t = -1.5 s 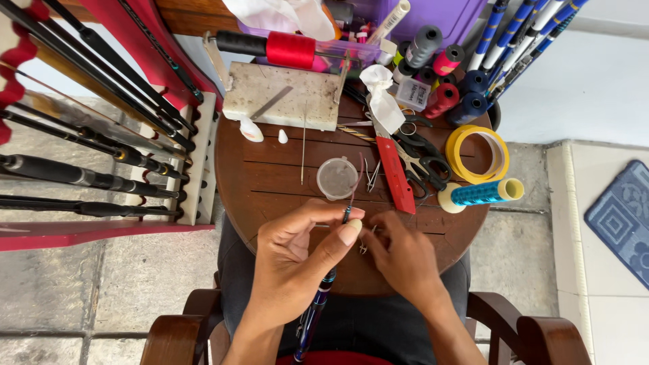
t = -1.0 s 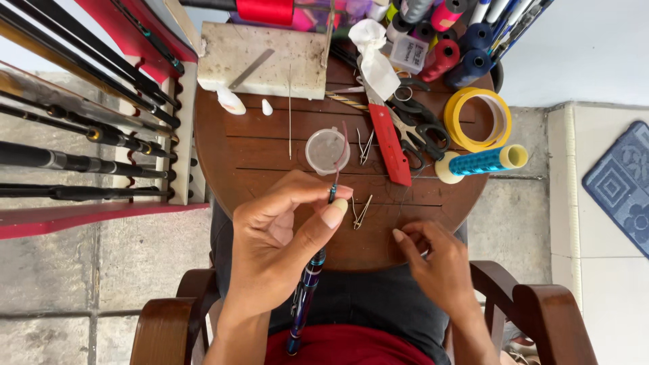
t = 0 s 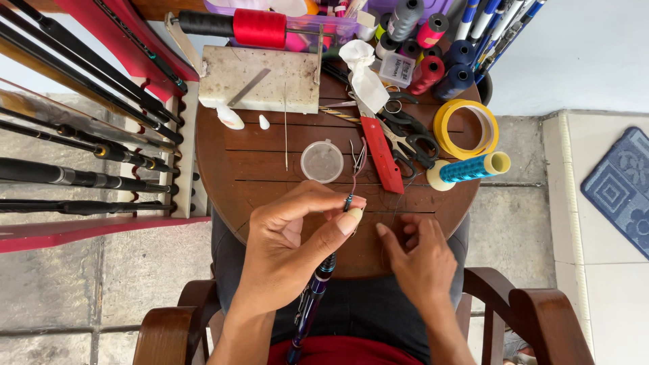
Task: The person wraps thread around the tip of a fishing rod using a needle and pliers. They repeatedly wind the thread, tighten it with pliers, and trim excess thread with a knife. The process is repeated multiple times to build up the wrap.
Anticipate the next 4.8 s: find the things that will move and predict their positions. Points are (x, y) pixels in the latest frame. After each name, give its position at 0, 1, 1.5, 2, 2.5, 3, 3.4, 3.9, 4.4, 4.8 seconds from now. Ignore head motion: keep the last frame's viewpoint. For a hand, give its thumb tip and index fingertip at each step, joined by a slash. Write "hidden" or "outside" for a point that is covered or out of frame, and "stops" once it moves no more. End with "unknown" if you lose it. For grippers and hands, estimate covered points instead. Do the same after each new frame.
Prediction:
dark blue telescopic fishing rod: (322, 274) (320, 282) (322, 270) (327, 265) (327, 260) (329, 265) (318, 275) (310, 283) (315, 289) (322, 294)
piece of thin metallic thread: (393, 223) (393, 223) (396, 217) (431, 233) (422, 263) (409, 267) (390, 272) (339, 287) (375, 256) (350, 270)
left hand: (356, 223)/(356, 206) (351, 229)/(354, 214) (349, 220)/(351, 205) (354, 218)/(356, 201) (338, 213)/(340, 193) (347, 211)/(347, 190) (351, 216)/(355, 197) (343, 227)/(345, 187) (351, 230)/(354, 189) (368, 237)/(363, 189)
right hand: (383, 228)/(400, 223) (388, 252)/(394, 251) (391, 226)/(396, 229) (434, 232)/(433, 224) (379, 302)/(370, 303) (403, 355)/(379, 338) (416, 275)/(393, 244) (419, 251)/(412, 213) (432, 243)/(437, 230) (418, 245)/(418, 237)

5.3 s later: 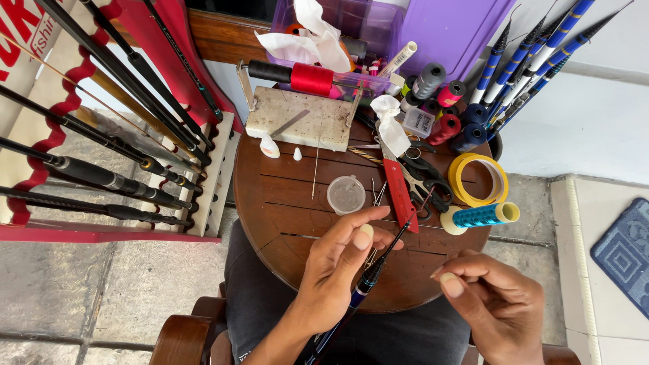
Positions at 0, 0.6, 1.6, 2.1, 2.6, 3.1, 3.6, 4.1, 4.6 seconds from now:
dark blue telescopic fishing rod: (361, 291) (380, 295) (392, 287) (427, 278) (431, 265) (428, 269) (423, 267) (405, 277) (406, 276)
piece of thin metallic thread: (431, 262) (397, 263) (412, 257) (447, 250) (450, 249) (440, 261) (460, 256) (458, 270) (454, 261)
left hand: (366, 237)/(389, 210) (372, 247)/(403, 215) (419, 279)/(416, 263) (443, 280)/(442, 259) (451, 268)/(452, 246) (453, 269)/(451, 248) (447, 263)/(442, 250) (442, 257)/(441, 237) (435, 254)/(432, 233)
right hand: (446, 279)/(442, 278) (419, 263)/(415, 255) (440, 257)/(434, 252) (481, 248)/(468, 242) (478, 246)/(469, 237) (470, 252)/(464, 248) (474, 260)/(466, 254) (473, 275)/(474, 266) (473, 266)/(479, 270)

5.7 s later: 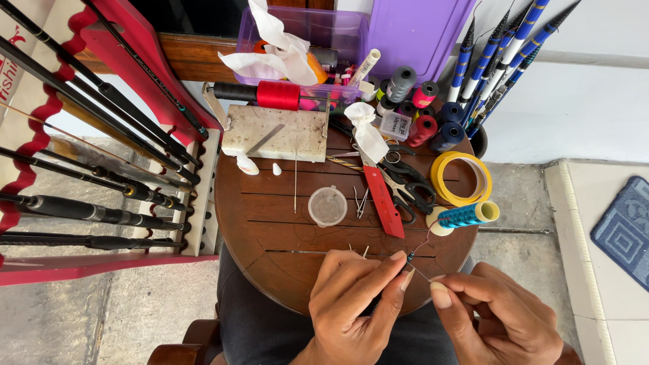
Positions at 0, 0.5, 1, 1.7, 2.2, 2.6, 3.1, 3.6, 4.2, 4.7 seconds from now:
dark blue telescopic fishing rod: (375, 299) (370, 304) (383, 290) (354, 306) (349, 310) (343, 310) (348, 293) (357, 305) (369, 292) (370, 292)
long thin needle stick: (295, 178) (295, 178) (295, 178) (295, 178) (295, 178) (295, 178) (295, 178) (295, 189) (357, 218) (343, 223)
piece of thin metallic thread: (422, 275) (425, 270) (419, 262) (378, 286) (374, 255) hidden hidden hidden hidden hidden
left hand: (406, 275)/(400, 258) (407, 281)/(402, 259) (404, 289)/(403, 263) (383, 274)/(381, 250) (372, 270)/(368, 247) (368, 270)/(363, 250) (377, 275)/(371, 255) (393, 272)/(378, 257) (400, 262)/(380, 248) (396, 261)/(386, 246)
right hand: (433, 284)/(441, 280) (439, 275)/(448, 271) (416, 268)/(423, 262) (380, 292)/(385, 291) (373, 298)/(366, 291) (364, 299)/(361, 291) (344, 205)/(331, 190) (278, 196)/(288, 183) (340, 223)/(344, 208) (338, 230)/(341, 225)

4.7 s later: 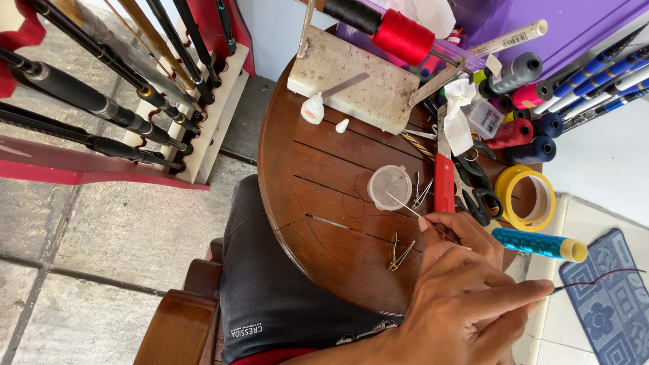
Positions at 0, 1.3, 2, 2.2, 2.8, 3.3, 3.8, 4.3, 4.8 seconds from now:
dark blue telescopic fishing rod: (487, 322) (454, 299) (456, 302) (458, 303) (464, 331) (467, 356) (466, 343) (468, 343) (467, 312)
long thin needle stick: (418, 214) (530, 302) (535, 303) (534, 302) (554, 247) (395, 172) (368, 153) (366, 155) (370, 149)
left hand: (521, 294)/(546, 286) (501, 272)/(513, 253) (507, 274)/(517, 257) (509, 275)/(519, 259) (523, 306)/(532, 286) (541, 344)/(546, 317) (535, 325)/(541, 302) (531, 323)/(537, 298) (513, 292)/(515, 264)
right hand: (419, 223)/(428, 219) (553, 319)/(574, 318) (552, 316)/(577, 316) (555, 317)/(581, 319) (575, 272)/(583, 275) (405, 151)/(403, 165) (377, 140)/(374, 153) (378, 134)/(384, 157) (565, 272)/(548, 280)

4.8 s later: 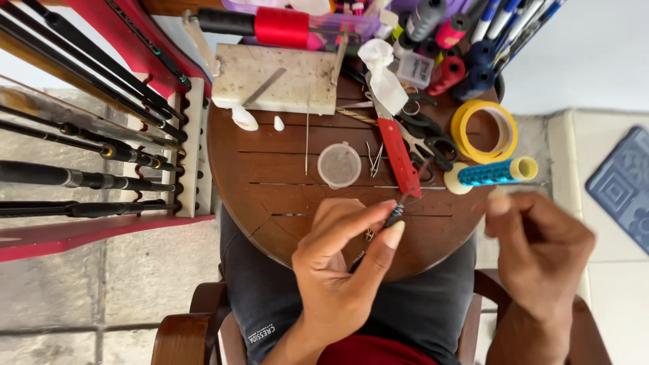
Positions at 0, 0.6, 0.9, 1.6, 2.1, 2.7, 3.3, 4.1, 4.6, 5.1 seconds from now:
dark blue telescopic fishing rod: (359, 262) (430, 262) (418, 260) (405, 288) (395, 277) (394, 269) (390, 269) (384, 260) (369, 261) (394, 265)
gold metal nail clipper: (369, 235) hidden hidden (532, 241) (473, 233) (473, 228) (477, 231) (503, 173) hidden hidden
left hand: (399, 231)/(391, 206) (467, 234)/(461, 206) (452, 226)/(439, 194) (433, 244)/(437, 224) (440, 250)/(432, 224) (439, 241)/(434, 219) (436, 242)/(433, 219) (428, 235)/(415, 196) (407, 227)/(388, 188) (431, 235)/(415, 204)
right hand: (484, 196)/(476, 207) (372, 227)/(380, 224) (424, 289)/(441, 295) (579, 277)/(567, 212) (479, 269)/(441, 210) (479, 260)/(439, 201) (486, 255)/(442, 207) (511, 193)/(478, 147) (400, 261)/(397, 245) (444, 260)/(455, 270)

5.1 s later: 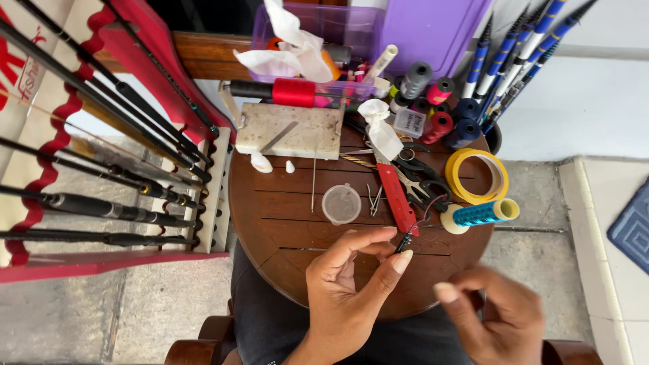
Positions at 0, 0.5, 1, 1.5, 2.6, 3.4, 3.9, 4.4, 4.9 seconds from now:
dark blue telescopic fishing rod: (375, 284) (389, 297) (396, 297) (387, 300) (384, 314) (387, 320) (381, 317) (385, 319) (391, 323)
piece of thin metallic thread: hidden (424, 252) (440, 257) (447, 254) (445, 258) (447, 262) (449, 256) (448, 260) (453, 263)
left hand: (406, 259)/(393, 232) (415, 269)/(401, 237) (429, 271)/(419, 252) (419, 267)/(415, 247) (417, 279)/(415, 257) (418, 277)/(419, 261) (421, 281)/(415, 253) (418, 278)/(424, 262) (426, 279)/(439, 262)
right hand: (426, 286)/(438, 297) (442, 277)/(430, 261) (463, 265)/(464, 263) (480, 256)/(483, 255) (473, 257)/(474, 258) (472, 262)/(477, 259) (482, 255)/(485, 254) (474, 262)/(478, 259) (475, 265)/(479, 261)

